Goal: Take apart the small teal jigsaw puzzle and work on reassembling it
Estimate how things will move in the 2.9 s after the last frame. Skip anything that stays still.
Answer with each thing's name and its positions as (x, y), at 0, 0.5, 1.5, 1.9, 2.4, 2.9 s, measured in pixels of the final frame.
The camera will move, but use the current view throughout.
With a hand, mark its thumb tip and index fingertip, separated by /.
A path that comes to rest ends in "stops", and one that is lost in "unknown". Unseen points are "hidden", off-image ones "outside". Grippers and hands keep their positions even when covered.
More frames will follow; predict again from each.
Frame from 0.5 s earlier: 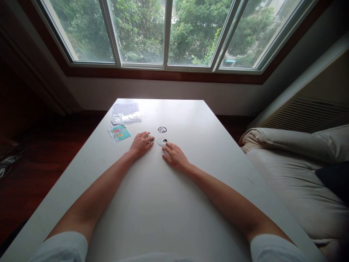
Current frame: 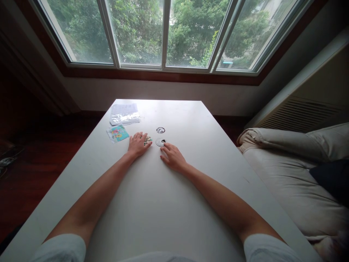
left hand: (151, 142)/(148, 134) (152, 141)/(150, 133) (160, 164)/(160, 151) (159, 164)/(160, 150) (160, 168)/(160, 152) unknown
right hand: (162, 156)/(161, 150) (162, 157)/(161, 150) (163, 164)/(163, 151) (163, 166)/(163, 151) (162, 168)/(163, 151) unknown

